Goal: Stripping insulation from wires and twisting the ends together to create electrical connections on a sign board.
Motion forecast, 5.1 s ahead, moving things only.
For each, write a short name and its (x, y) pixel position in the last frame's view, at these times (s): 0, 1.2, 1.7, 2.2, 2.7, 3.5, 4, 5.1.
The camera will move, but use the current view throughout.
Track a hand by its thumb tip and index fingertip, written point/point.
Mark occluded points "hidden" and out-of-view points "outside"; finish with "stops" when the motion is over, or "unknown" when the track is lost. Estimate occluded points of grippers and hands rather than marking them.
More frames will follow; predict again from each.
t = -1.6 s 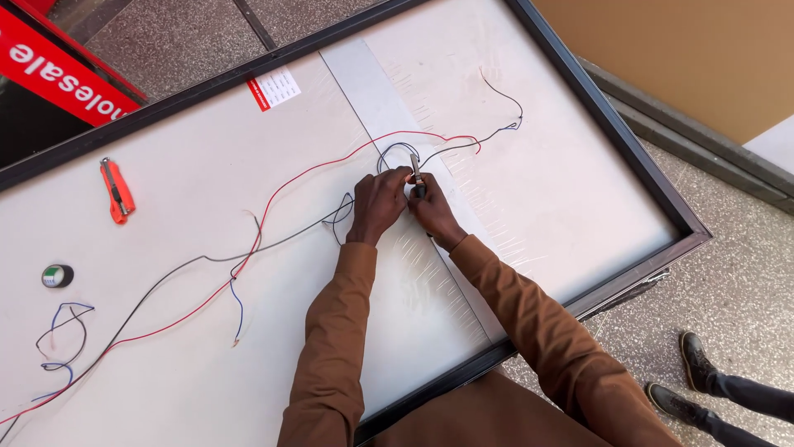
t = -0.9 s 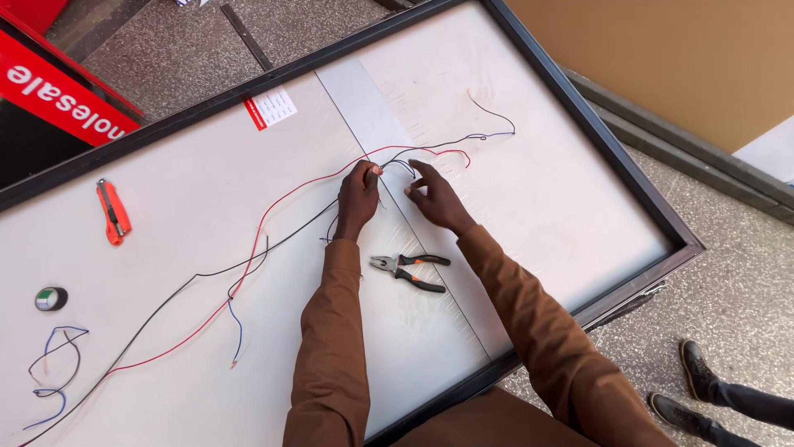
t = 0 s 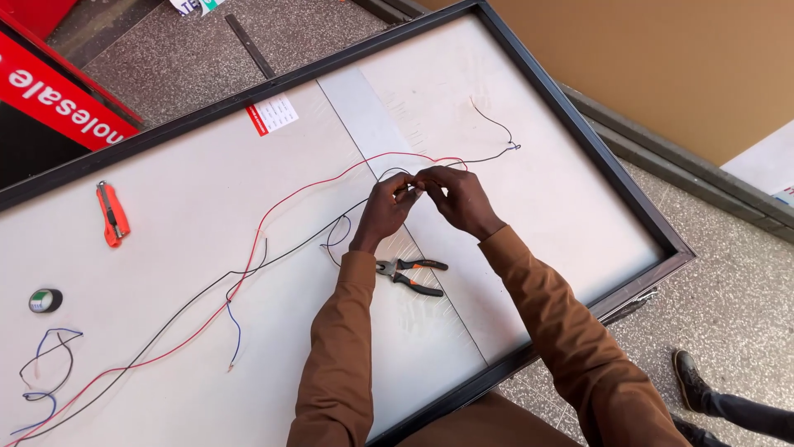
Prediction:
long black wire: (304, 242) (301, 247) (305, 249) (309, 258) (308, 276) (314, 264) (315, 277) (310, 277)
left hand: (418, 193)/(423, 187) (417, 199)/(416, 196) (418, 198)/(420, 189) (407, 200)/(412, 198) (405, 199)/(410, 196) (410, 206)/(412, 197) (406, 199)/(412, 196) (412, 211)/(417, 209)
right hand: (425, 184)/(416, 181) (424, 186)/(422, 184) (424, 186)/(420, 187) (425, 184)/(426, 179) (413, 203)/(411, 202) (419, 196)/(416, 197) (418, 211)/(416, 199) (423, 202)/(419, 200)

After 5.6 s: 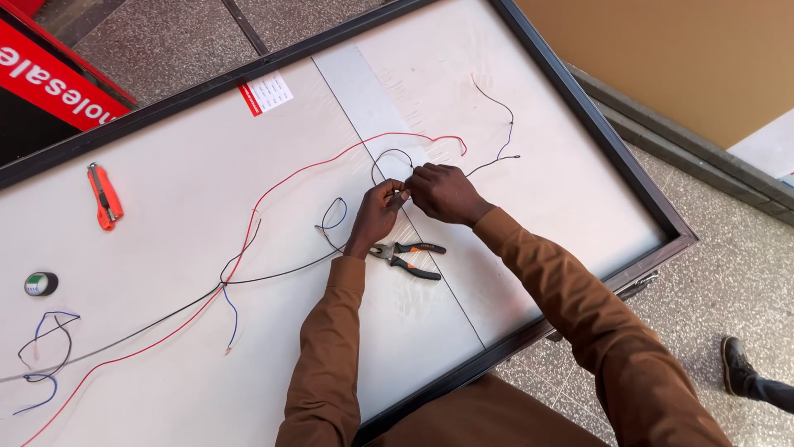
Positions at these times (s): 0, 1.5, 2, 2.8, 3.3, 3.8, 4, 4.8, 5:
left hand: (406, 192)/(412, 189) (400, 200)/(406, 197) (400, 190)/(405, 190) (407, 194)/(409, 196) (408, 198)/(412, 197) (409, 198)/(413, 201) (413, 200)/(417, 204) (415, 205)/(417, 204) (403, 208)/(400, 213)
right hand: (408, 191)/(414, 191) (420, 194)/(415, 208) (409, 190)/(415, 188) (419, 193)/(417, 192) (423, 192)/(413, 198) (417, 193)/(420, 193) (423, 198)/(429, 201) (425, 200)/(424, 207) (420, 201)/(413, 199)

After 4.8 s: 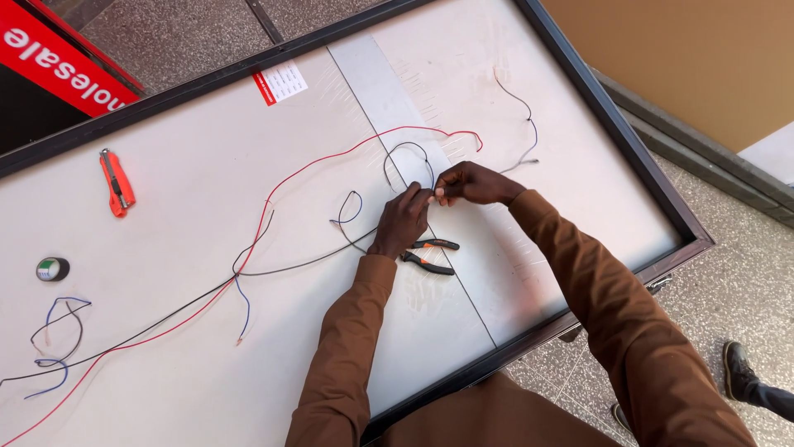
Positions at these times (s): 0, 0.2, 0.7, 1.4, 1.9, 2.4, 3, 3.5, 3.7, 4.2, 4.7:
pliers with black and orange handles: (423, 255) (423, 255) (423, 255) (414, 261) (382, 259) (362, 266) (327, 267) (320, 258) (323, 255) (322, 258) (326, 252)
long black wire: (313, 261) (313, 265) (279, 260) (269, 265) (253, 256) (236, 272) (221, 278) (226, 274) (231, 277) (233, 238) (242, 236)
left hand: (429, 200)/(432, 200) (418, 203)/(414, 208) (338, 229)/(333, 240) (327, 232)/(318, 211) (314, 227)/(311, 230) (292, 242)/(294, 242) (285, 252)/(287, 229) (295, 247)/(301, 244) (282, 249)/(281, 258) (267, 238)/(270, 228) (279, 236)/(288, 231)
right hand: (440, 195)/(438, 203) (435, 196)/(428, 194) (430, 192)/(426, 192) (414, 261)/(403, 260) (385, 282)/(361, 252) (367, 288)/(344, 261) (326, 286)/(309, 264) (313, 275)/(305, 253) (315, 272)/(307, 251) (321, 276)/(310, 262) (327, 263)/(315, 253)

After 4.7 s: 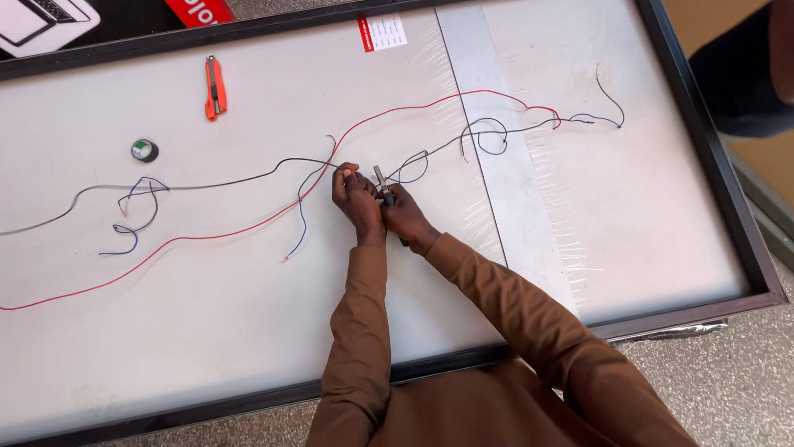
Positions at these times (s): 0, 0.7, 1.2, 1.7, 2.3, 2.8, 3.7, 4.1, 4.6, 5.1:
pliers with black and orange handles: (387, 199) (396, 204) (405, 204) (398, 247) (402, 257) stops
long black wire: (316, 161) (323, 179) (314, 213) (311, 191) (319, 191) (318, 207) (325, 191) (330, 184) stops
short blue and black wire: (412, 169) (413, 167) (414, 168) (413, 170) (413, 164) (403, 176) (409, 186) (412, 193) stops
left hand: (348, 171)/(359, 169) (348, 188)/(344, 188) (383, 193)/(389, 180) (371, 173)/(373, 174) (381, 167)/(384, 170) (410, 185)/(412, 191) (407, 180)/(402, 171) (423, 176)/(412, 170) stops
right hand: (384, 211)/(375, 199) (387, 216)/(384, 198) (394, 221)/(390, 198) (393, 257)/(384, 235) (388, 200)/(381, 195) (400, 182)/(399, 181) (419, 163)/(417, 165) (419, 163)/(415, 159) stops

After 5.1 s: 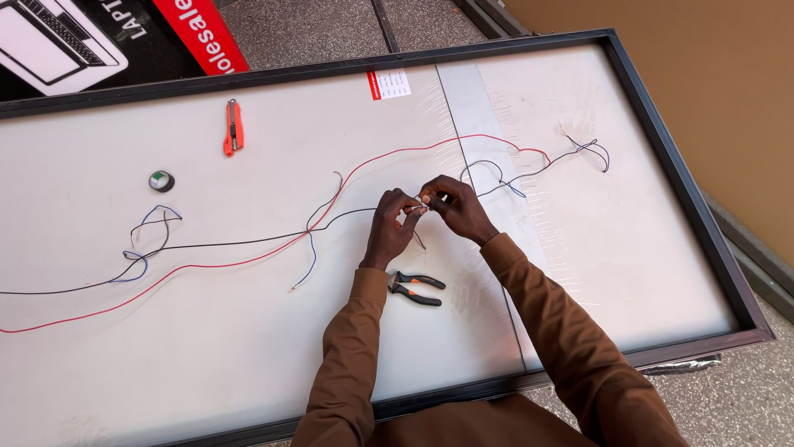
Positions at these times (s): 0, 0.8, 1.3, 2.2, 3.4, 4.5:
long black wire: (337, 217) (341, 228) (342, 230) (341, 235) stops
short blue and black wire: (417, 228) (418, 207) (419, 201) stops
left hand: (425, 208)/(419, 207) (424, 209)/(424, 211) (420, 215)/(422, 218) (414, 221)/(418, 225) (409, 220)/(412, 221) (405, 219)/(410, 220)
right hand: (421, 196)/(420, 195) (425, 196)/(418, 197) (426, 210)/(420, 209) (425, 217)/(428, 219) (421, 214)/(417, 213) (413, 216)/(415, 218)

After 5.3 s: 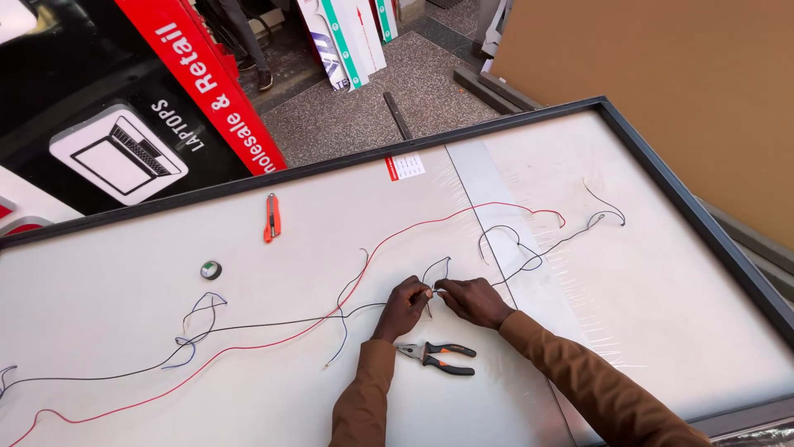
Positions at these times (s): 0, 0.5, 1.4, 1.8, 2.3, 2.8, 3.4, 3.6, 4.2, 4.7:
right hand: (444, 293)/(438, 287) (449, 293)/(434, 284) (434, 283)/(432, 280) (432, 294)/(434, 291) (435, 286)/(432, 283) (429, 284)/(434, 293) (429, 287)/(431, 287) (430, 290)/(434, 290) stops

